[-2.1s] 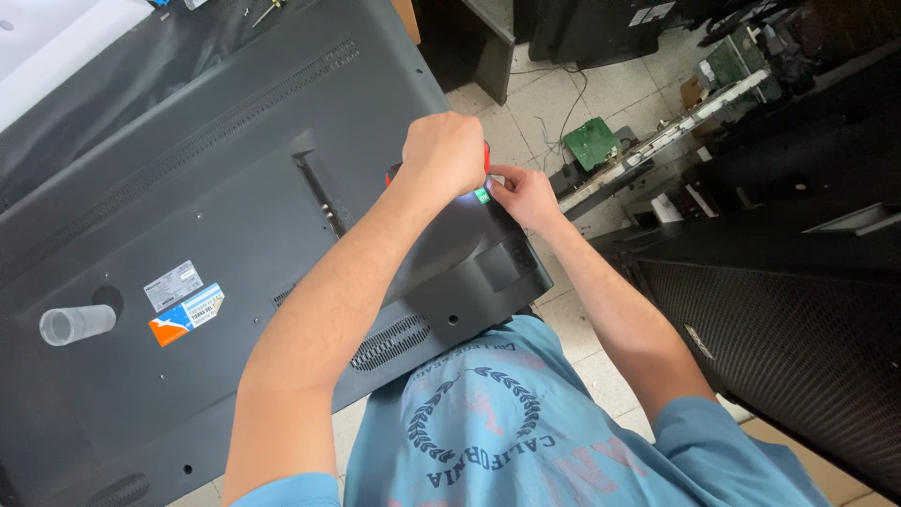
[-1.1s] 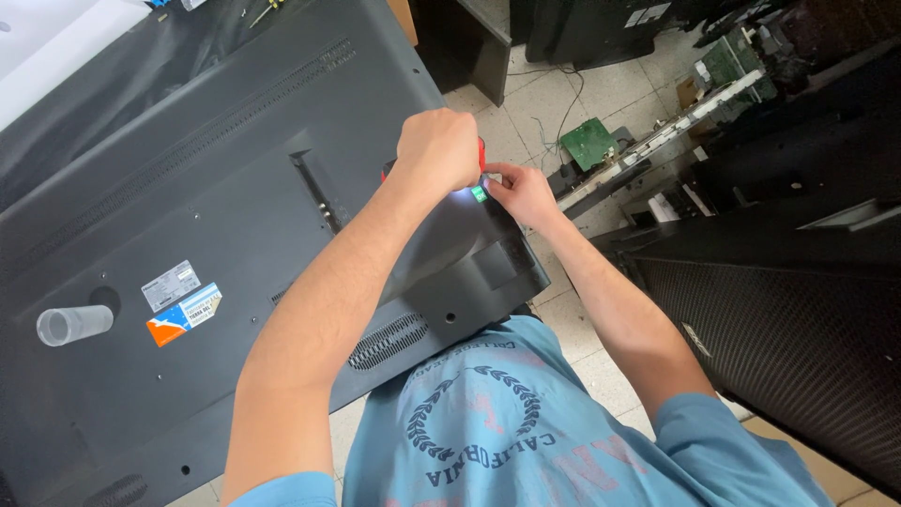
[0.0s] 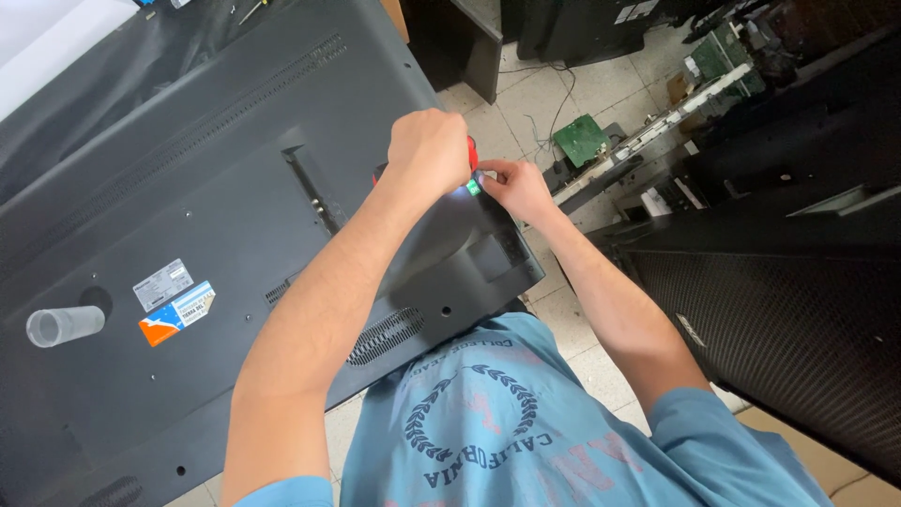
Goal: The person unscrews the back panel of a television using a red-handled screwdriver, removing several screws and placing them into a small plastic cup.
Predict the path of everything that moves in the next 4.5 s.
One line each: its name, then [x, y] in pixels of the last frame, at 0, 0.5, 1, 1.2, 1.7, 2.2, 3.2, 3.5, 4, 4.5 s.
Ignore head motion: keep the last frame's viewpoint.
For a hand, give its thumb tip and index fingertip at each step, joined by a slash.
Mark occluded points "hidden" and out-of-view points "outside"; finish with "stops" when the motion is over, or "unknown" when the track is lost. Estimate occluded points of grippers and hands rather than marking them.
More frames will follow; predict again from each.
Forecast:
red and black electric screwdriver: [463, 154] [464, 153] [462, 153] [464, 151] [510, 239] [525, 259] [470, 257] [479, 248] [478, 254] [473, 254]
left hand: [441, 169]/[446, 164] [439, 168]/[446, 163] [438, 168]/[444, 163] [441, 169]/[445, 162] [488, 254]/[492, 252] [500, 268]/[501, 272] [540, 265]/[528, 276] [545, 258]/[537, 268] stops
right hand: [488, 181]/[475, 166] [487, 181]/[475, 165] [486, 181]/[475, 165] [476, 177]/[473, 161] [547, 203]/[540, 203] [541, 280]/[540, 262] [537, 278]/[539, 279] [533, 279]/[529, 280] [538, 278]/[534, 276] [537, 277]/[537, 270]

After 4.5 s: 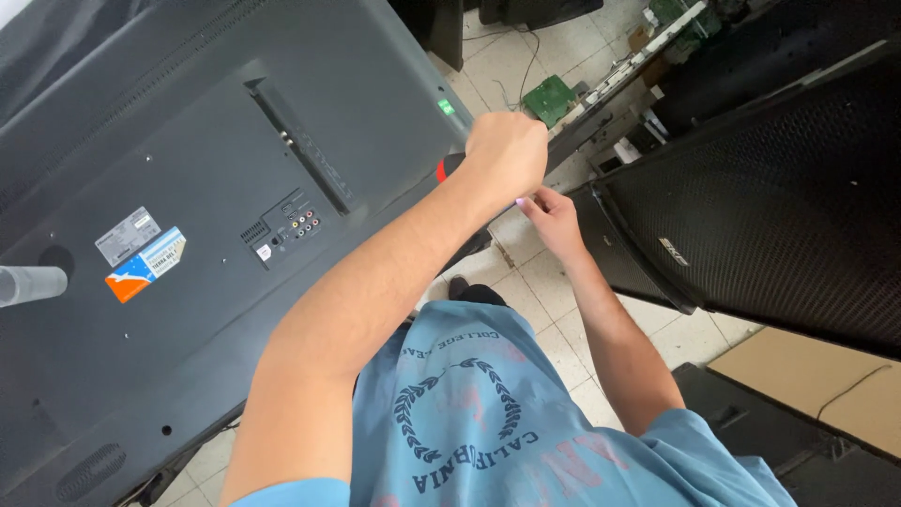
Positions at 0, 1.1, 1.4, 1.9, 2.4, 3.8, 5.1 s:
red and black electric screwdriver: [455, 166] [441, 169] [455, 197] [417, 234] [353, 250] [357, 243] [347, 240]
left hand: [524, 160]/[521, 167] [515, 161]/[513, 171] [438, 203]/[441, 203] [390, 253]/[398, 247] [420, 240]/[417, 256] [423, 222]/[420, 250] [413, 221]/[411, 246]
right hand: [521, 200]/[520, 194] [517, 188]/[521, 194] [520, 187]/[522, 182] [514, 188]/[518, 187] [513, 183]/[520, 180] [472, 142]/[467, 173] [476, 143]/[468, 174]

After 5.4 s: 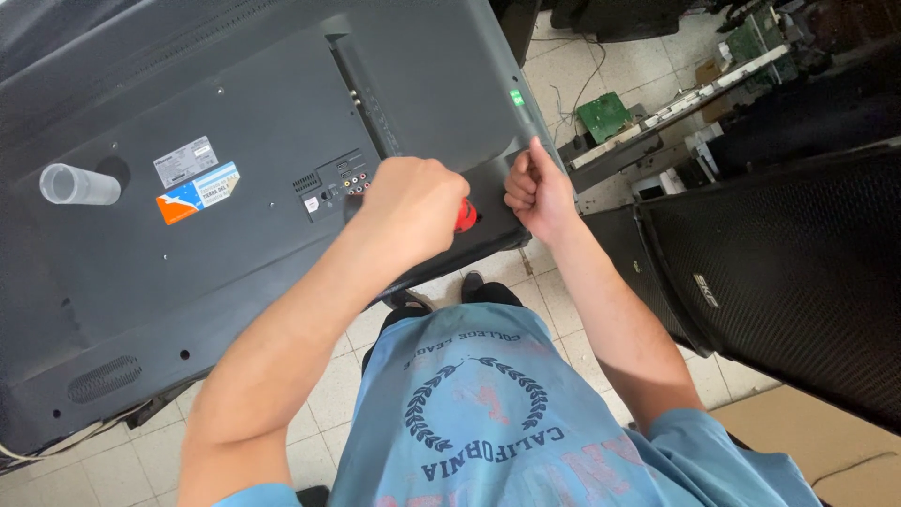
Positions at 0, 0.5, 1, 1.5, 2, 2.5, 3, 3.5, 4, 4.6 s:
red and black electric screwdriver: [458, 214] [367, 210] [282, 201] [240, 307] [297, 335] [282, 337] [279, 311] [279, 322] stops
left hand: [429, 220]/[437, 221] [343, 246]/[349, 224] [265, 229]/[268, 208] [234, 320]/[240, 296] [323, 311]/[321, 319] [323, 300]/[341, 304] [329, 293]/[345, 296] [330, 300]/[343, 307] [326, 307]/[339, 310] [325, 307]/[338, 310]
right hand: [536, 140]/[516, 166] [418, 171]/[435, 209] [408, 151]/[403, 182] [389, 196]/[386, 210] [372, 216]/[382, 233] [380, 205]/[387, 218] stops

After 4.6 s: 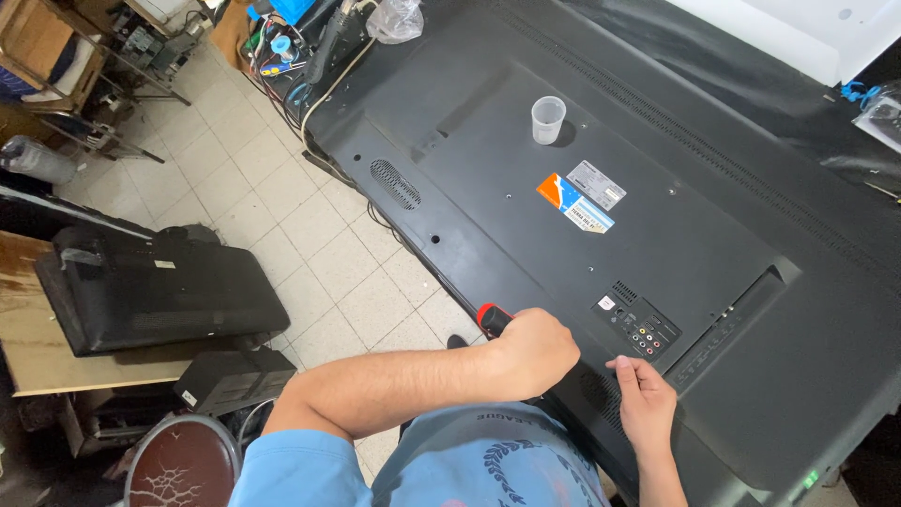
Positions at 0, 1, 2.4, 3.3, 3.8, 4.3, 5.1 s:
red and black electric screwdriver: [496, 321] [485, 316] [405, 249] [363, 213] [369, 216] [375, 223] [374, 228]
left hand: [530, 359]/[532, 372] [538, 348]/[534, 357] [384, 260]/[400, 246] [408, 224]/[412, 233] [419, 228]/[418, 237] [423, 255]/[420, 243] [423, 264]/[421, 245]
right hand: [623, 360]/[608, 367] [617, 358]/[606, 363] [574, 321]/[578, 322] [547, 245]/[530, 258] [540, 246]/[526, 256] stops

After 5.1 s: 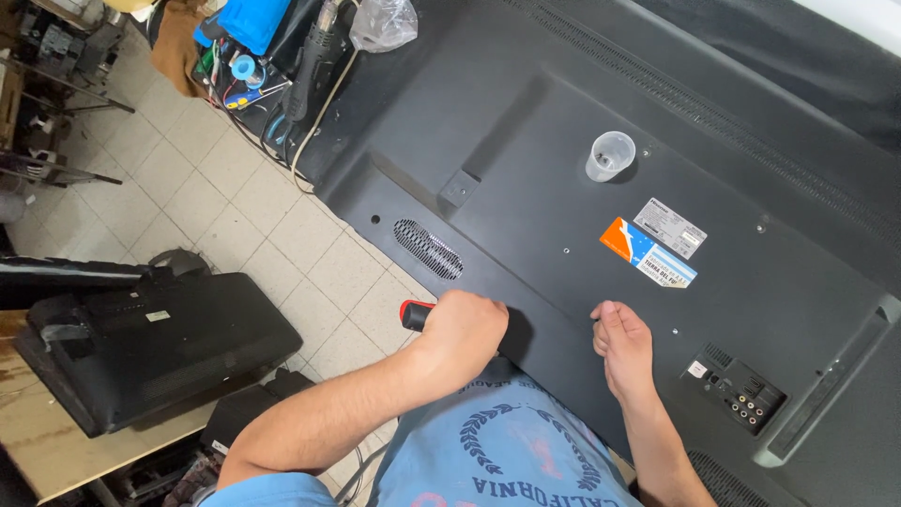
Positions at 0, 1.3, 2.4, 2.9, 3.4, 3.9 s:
left hand: [483, 351]/[477, 329] [481, 331]/[480, 329] [466, 321]/[472, 327] [485, 312]/[478, 333] [481, 316]/[478, 329] [477, 315]/[475, 327]
right hand: [610, 301]/[594, 316] [608, 305]/[593, 317] [592, 296]/[576, 311] stops

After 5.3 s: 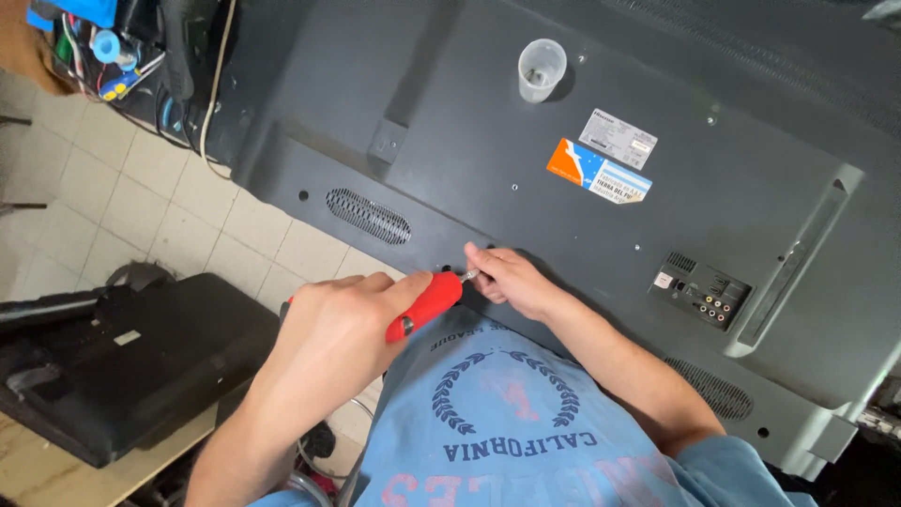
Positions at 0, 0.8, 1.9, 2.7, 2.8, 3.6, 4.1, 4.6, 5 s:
red and black electric screwdriver: [415, 310] [275, 237] [250, 201] [233, 196] [230, 194] [233, 197] [231, 198] stops
left hand: [390, 328]/[423, 290] [260, 255]/[282, 208] [217, 206]/[234, 201] [239, 198]/[262, 195] [240, 198]/[258, 198] [247, 200]/[268, 195] [249, 197]/[267, 195] [243, 195]/[259, 196] [240, 196]/[260, 196]
right hand: [469, 241]/[471, 277] [552, 74]/[525, 82] [465, 167]/[463, 161] [442, 211]/[446, 205] [438, 209]/[441, 205] [425, 212]/[429, 207] stops

